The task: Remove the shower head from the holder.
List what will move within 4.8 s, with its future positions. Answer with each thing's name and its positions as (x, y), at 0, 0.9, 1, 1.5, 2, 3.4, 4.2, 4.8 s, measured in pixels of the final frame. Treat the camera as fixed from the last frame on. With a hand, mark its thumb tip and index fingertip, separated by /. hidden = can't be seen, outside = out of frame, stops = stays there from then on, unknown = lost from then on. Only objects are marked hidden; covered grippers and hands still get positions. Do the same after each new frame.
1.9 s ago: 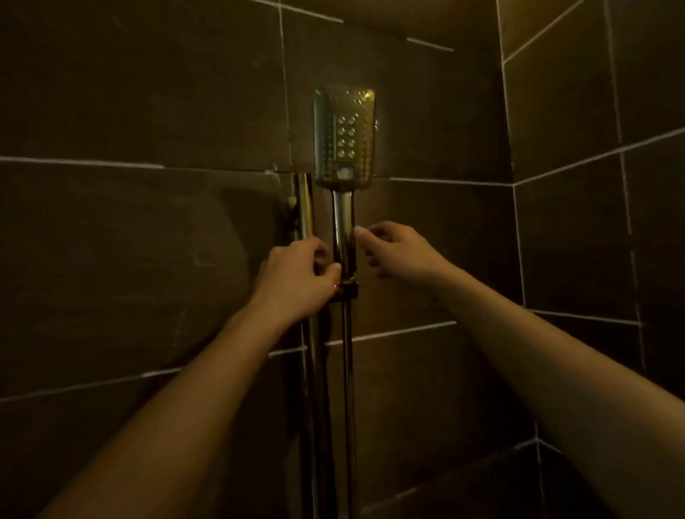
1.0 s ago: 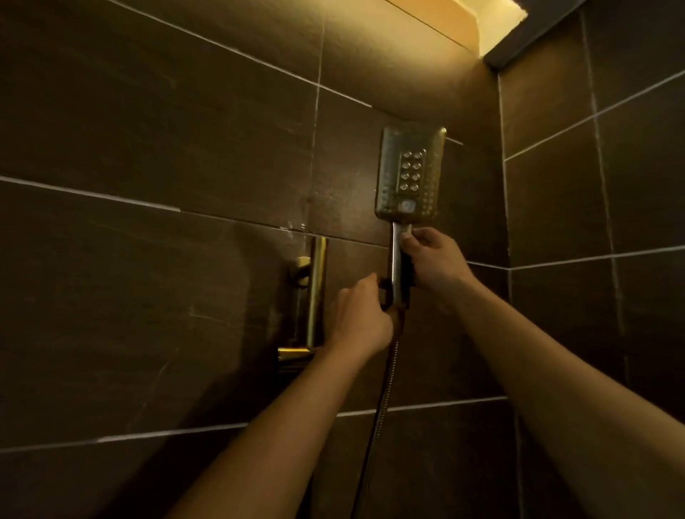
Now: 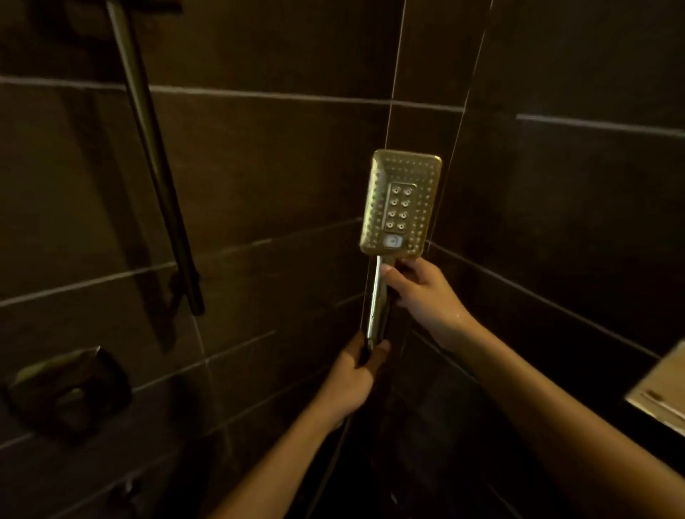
rectangular chrome shower head: (393, 242) (364, 362) (345, 359) (270, 326) (258, 317) (255, 301) (235, 296) (245, 301)
metal shower hose: (331, 471) (285, 511) (279, 515) outside outside outside outside outside
left hand: (388, 344)/(388, 338) (367, 460)/(361, 461) (348, 459)/(342, 461) (282, 418)/(272, 416) (280, 417)/(275, 425) (287, 389)/(270, 385) (285, 389)/(285, 390) (285, 402)/(284, 408)
right hand: (384, 266)/(377, 260) (335, 375)/(335, 380) (313, 370)/(320, 384) (258, 347)/(269, 344) (276, 336)/(260, 332) (252, 328)/(260, 313) (264, 315)/(242, 320) (245, 321)/(247, 316)

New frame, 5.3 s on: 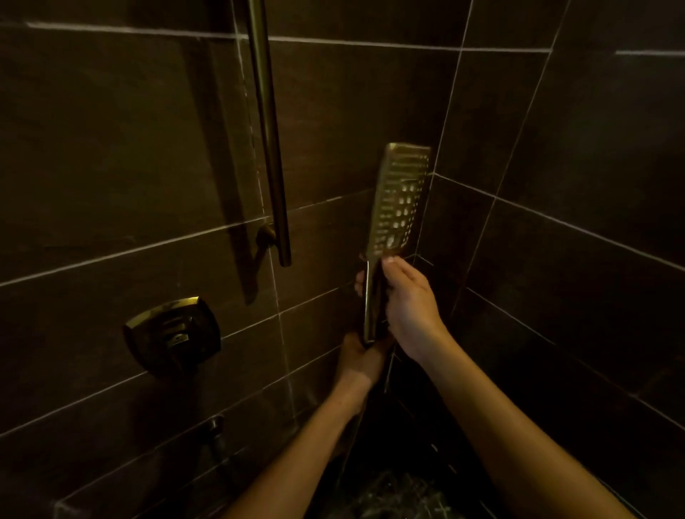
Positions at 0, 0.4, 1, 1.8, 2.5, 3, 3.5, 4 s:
rectangular chrome shower head: (387, 242) (403, 244) (376, 248) (391, 250) (366, 244) (365, 243) (361, 235) (393, 223)
left hand: (394, 329)/(378, 332) (389, 329)/(364, 329) (393, 345)/(390, 344) (393, 346)/(392, 338) (382, 342)/(387, 342) (379, 343)/(380, 339) (381, 334)/(381, 340) (385, 327)/(377, 332)
right hand: (387, 260)/(366, 256) (381, 257)/(366, 251) (361, 270)/(357, 266) (392, 262)/(355, 279) (370, 272)/(353, 264) (346, 271)/(362, 260) (350, 269)/(349, 268) (369, 252)/(360, 251)

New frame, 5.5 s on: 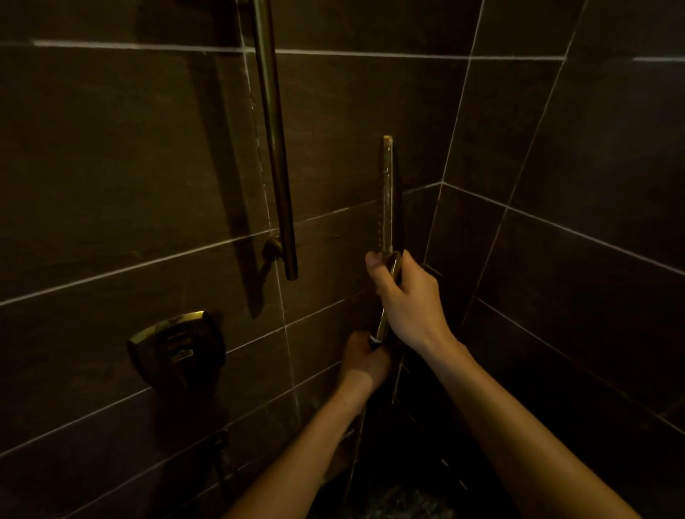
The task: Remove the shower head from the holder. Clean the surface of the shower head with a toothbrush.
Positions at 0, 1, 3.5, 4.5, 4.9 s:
rectangular chrome shower head: (387, 240) (399, 250) hidden outside outside
metal shower hose: (354, 458) (313, 436) hidden hidden hidden
left hand: (405, 333)/(392, 337) (360, 339)/(353, 336) unknown
right hand: (369, 257)/(371, 271) (389, 260)/(383, 256) unknown

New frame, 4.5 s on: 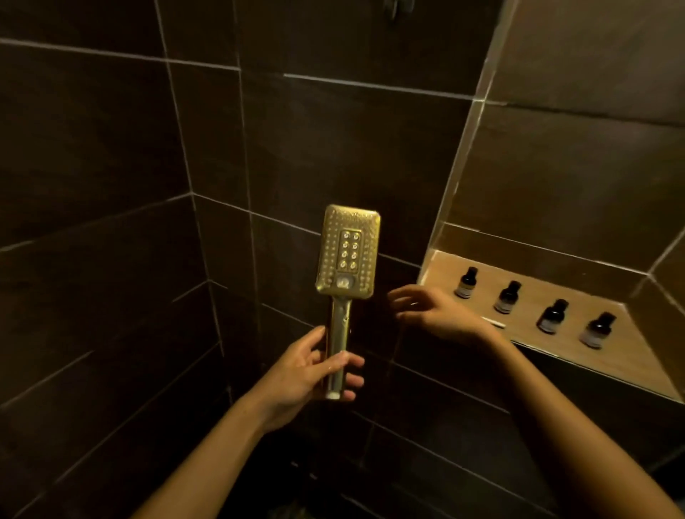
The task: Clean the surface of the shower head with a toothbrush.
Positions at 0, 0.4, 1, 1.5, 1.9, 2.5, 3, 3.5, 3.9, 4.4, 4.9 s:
rectangular chrome shower head: (345, 285) (366, 303) (323, 326) (223, 388) (118, 429) (73, 455) (81, 458) (81, 452) (83, 447) (79, 451) (73, 456)
white toothbrush: (490, 321) (461, 311) (458, 305) (264, 360) (103, 449) (58, 422) (94, 413) (66, 458) (68, 451) (100, 401) (95, 416)
left hand: (349, 357)/(349, 334) (377, 374)/(369, 341) (331, 400)/(325, 353) (218, 427)/(222, 426) (108, 467)/(112, 473) (54, 499)/(62, 499) (62, 503)/(68, 502) (62, 494)/(70, 492) (62, 489)/(71, 489) (60, 493)/(65, 492) (53, 501)/(60, 503)
right hand: (402, 318)/(388, 295) (484, 334)/(476, 311) (468, 329)/(465, 325) (286, 376)/(280, 372) (151, 438)/(158, 454) (120, 412)/(131, 422) (143, 405)/(163, 411) (123, 444)/(138, 453) (120, 437)/(139, 444) (149, 398)/(159, 408) (146, 408)/(158, 418)

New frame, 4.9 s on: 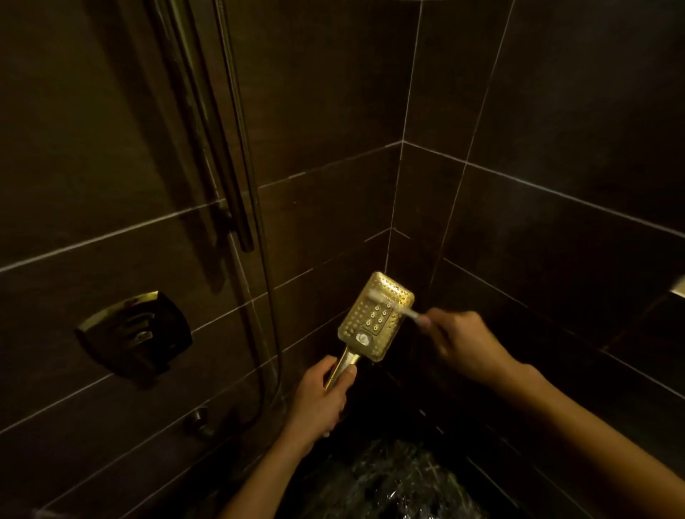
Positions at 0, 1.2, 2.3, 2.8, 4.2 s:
rectangular chrome shower head: (363, 339) (377, 348) (376, 349) (374, 351) (368, 348)
white toothbrush: (411, 314) (435, 318) (432, 325) (417, 342) (427, 352)
left hand: (354, 366)/(357, 369) (370, 374)/(373, 375) (366, 375)/(368, 374) (365, 377)/(367, 377) (364, 378)/(365, 385)
right hand: (420, 320)/(420, 331) (444, 326)/(444, 339) (441, 330)/(444, 345) (428, 345)/(431, 356) (439, 354)/(442, 368)

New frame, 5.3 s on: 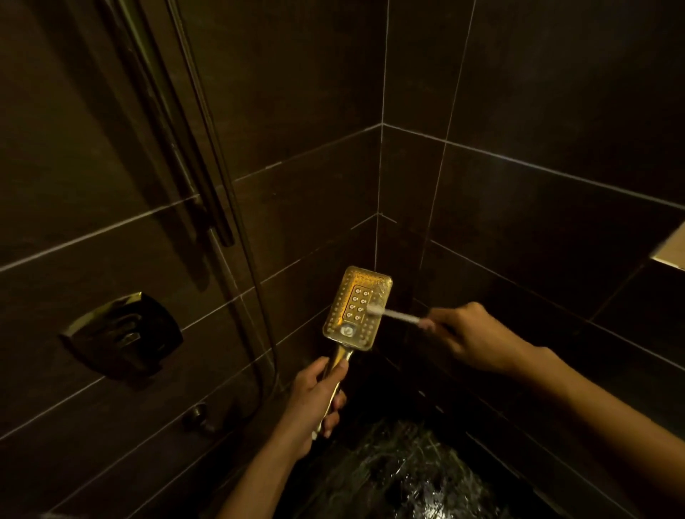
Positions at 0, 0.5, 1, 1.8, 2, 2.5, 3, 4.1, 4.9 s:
rectangular chrome shower head: (347, 332) (352, 331) (360, 329) (362, 327) (363, 329) (359, 330) (360, 331) (424, 322) (492, 313)
white toothbrush: (411, 319) (423, 307) (405, 333) (413, 313) (428, 285) (418, 302) (398, 316) (516, 272) outside
left hand: (347, 360)/(350, 365) (351, 360)/(353, 371) (357, 355)/(360, 364) (358, 355)/(359, 365) (359, 357)/(360, 366) (353, 358)/(356, 365) (353, 355)/(357, 359) (418, 347)/(420, 351) (497, 342)/(500, 350)
right hand: (422, 323)/(425, 337) (433, 311)/(434, 322) (421, 335)/(424, 346) (427, 312)/(429, 325) (437, 292)/(438, 305) (427, 307)/(430, 319) (408, 320)/(412, 333) (525, 279)/(518, 288) outside

